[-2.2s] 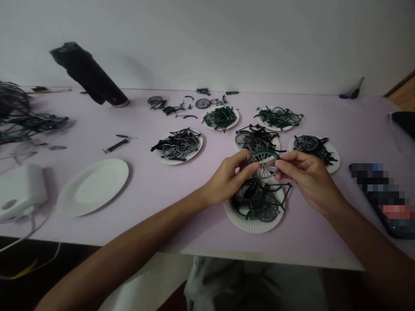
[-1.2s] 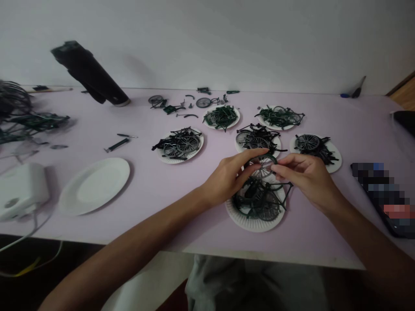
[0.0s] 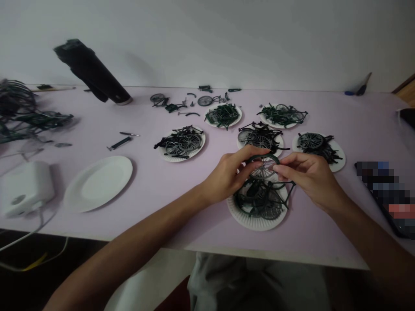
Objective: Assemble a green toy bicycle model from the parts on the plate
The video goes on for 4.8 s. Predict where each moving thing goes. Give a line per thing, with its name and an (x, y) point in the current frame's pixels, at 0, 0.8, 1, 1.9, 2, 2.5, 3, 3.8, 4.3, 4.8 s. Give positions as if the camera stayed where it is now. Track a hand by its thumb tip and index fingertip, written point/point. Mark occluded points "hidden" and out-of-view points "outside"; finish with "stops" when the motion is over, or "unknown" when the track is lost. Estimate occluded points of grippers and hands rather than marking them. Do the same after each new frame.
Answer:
small spoked toy bicycle wheel: (264, 167) (264, 168) (263, 168) (262, 169) (262, 169) (264, 169) (268, 173) (263, 168) (263, 169) (261, 177)
left hand: (261, 165)/(270, 152) (261, 166)/(270, 153) (260, 165)/(270, 153) (260, 164)/(268, 154) (260, 164)/(268, 154) (265, 169)/(269, 154) (270, 196)/(277, 155) (274, 195)/(265, 152) (275, 196)/(264, 154) (275, 199)/(275, 163)
right hand: (273, 168)/(277, 167) (272, 170)/(277, 167) (272, 170)/(276, 167) (271, 171)/(276, 170) (271, 171)/(276, 170) (273, 167)/(277, 168) (278, 163)/(279, 165) (274, 175)/(270, 153) (273, 176)/(268, 154) (269, 180)/(268, 159)

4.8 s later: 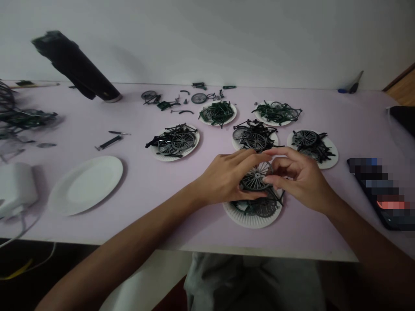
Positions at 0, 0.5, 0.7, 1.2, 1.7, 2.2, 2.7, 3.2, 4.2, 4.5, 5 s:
small spoked toy bicycle wheel: (255, 175) (250, 171) (249, 171) (250, 171) (249, 173) (251, 175) (250, 174) (252, 175) (245, 165) (244, 162) (265, 164)
left hand: (269, 197)/(269, 160) (264, 184)/(256, 154) (266, 186)/(256, 155) (262, 182)/(257, 155) (259, 184)/(258, 159) (267, 192)/(266, 159) (263, 191)/(265, 158) (263, 189)/(266, 160) (258, 183)/(256, 147) (257, 178)/(254, 145) (281, 182)/(274, 148)
right hand: (263, 178)/(262, 156) (277, 185)/(277, 187) (278, 187)/(274, 188) (291, 192)/(293, 194) (278, 189)/(278, 189) (264, 179)/(269, 189) (263, 177)/(269, 190) (264, 176)/(277, 188) (255, 168)/(265, 177) (256, 161)/(264, 173) (279, 159)/(285, 172)

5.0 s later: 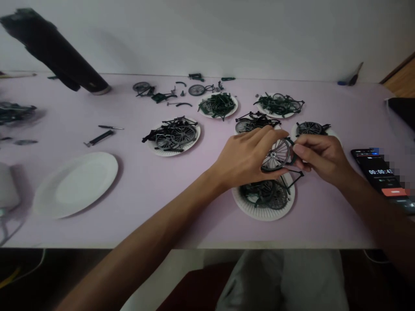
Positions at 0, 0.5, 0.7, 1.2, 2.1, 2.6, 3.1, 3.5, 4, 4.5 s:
small spoked toy bicycle wheel: (276, 155) (274, 159) (274, 161) (268, 165) (265, 163) (266, 166) (266, 168) stops
left hand: (295, 172)/(286, 137) (292, 176)/(283, 143) (291, 178)/(284, 144) (284, 183)/(280, 147) (284, 184)/(281, 148) (285, 185)/(283, 149) (285, 186)/(282, 151) (284, 188)/(281, 153) stops
right hand: (291, 148)/(297, 162) (288, 156)/(294, 173) (289, 156)/(293, 173) (283, 160)/(291, 179) (281, 161)/(293, 180) (280, 165)/(290, 181) (279, 165)/(288, 180) (279, 166)/(289, 181) (277, 167)/(287, 181) (276, 172)/(287, 182)

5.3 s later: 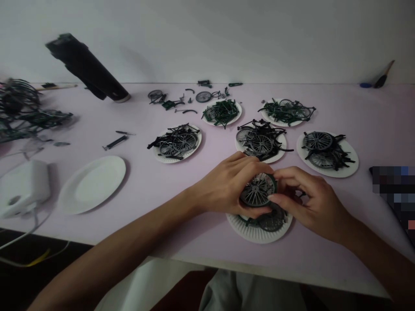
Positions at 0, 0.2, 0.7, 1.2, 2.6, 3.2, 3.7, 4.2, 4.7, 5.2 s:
small spoked toy bicycle wheel: (257, 188) (257, 186) (257, 189) (258, 195) (227, 164) stops
small spoked toy bicycle wheel: (271, 219) (271, 219) (271, 219) (271, 219) (271, 219) (271, 219) (271, 213) (273, 203) (275, 196) (278, 189)
left hand: (273, 214)/(275, 176) (276, 221)/(271, 166) (276, 221)/(274, 166) (278, 227)/(277, 170) (237, 169)/(230, 166) (234, 167)/(226, 164) (234, 169)/(227, 162) stops
right hand: (271, 199)/(270, 183) (274, 202)/(267, 170) (270, 204)/(259, 168) (266, 211)/(257, 174) (268, 214)/(279, 211) (267, 228)/(268, 207) (268, 221)/(271, 219) (282, 208)/(272, 209) (286, 193)/(275, 190) (289, 186)/(284, 184)

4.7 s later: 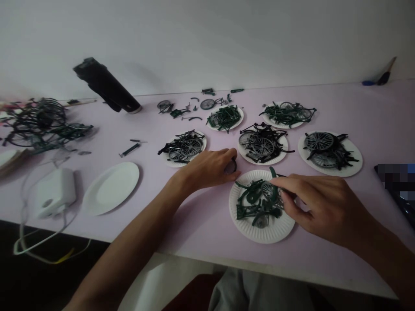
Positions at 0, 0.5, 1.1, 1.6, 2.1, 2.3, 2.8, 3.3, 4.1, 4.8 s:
small spoked toy bicycle wheel: (275, 195) (278, 188) (278, 185) (281, 187) (280, 186) (279, 187) (280, 187) (281, 188) (285, 180) (281, 181)
curved dark green toy fender: hidden hidden hidden hidden hidden hidden hidden (246, 182) (242, 162) (257, 175)
left hand: (239, 173)/(232, 164) (237, 173)/(230, 165) (246, 186)/(238, 185) (246, 197)/(243, 194) (242, 196)/(239, 196) (240, 190)/(240, 191) (245, 187)/(240, 191) (249, 184)/(246, 185) (245, 168)/(253, 165) (263, 179)/(266, 175)
right hand: (287, 192)/(275, 189) (289, 185)/(283, 183) (291, 180)/(283, 179) (288, 180)/(282, 178) (285, 180)/(279, 177) (285, 181)/(279, 178) (285, 181)/(279, 177) (287, 179)/(278, 175) (291, 172)/(288, 169) (279, 184)/(269, 173)

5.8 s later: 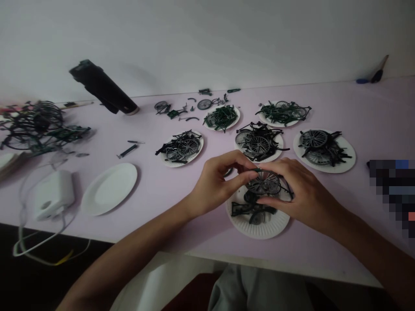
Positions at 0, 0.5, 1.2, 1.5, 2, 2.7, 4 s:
small spoked toy bicycle wheel: (265, 184) (265, 185) (267, 182) (267, 182) (267, 183) (267, 187) (275, 185)
left hand: (260, 177)/(256, 173) (260, 176)/(256, 174) (257, 169)/(255, 175) (258, 170)/(255, 176) (258, 171)/(255, 176) (260, 177)/(258, 181) (264, 187)/(255, 193)

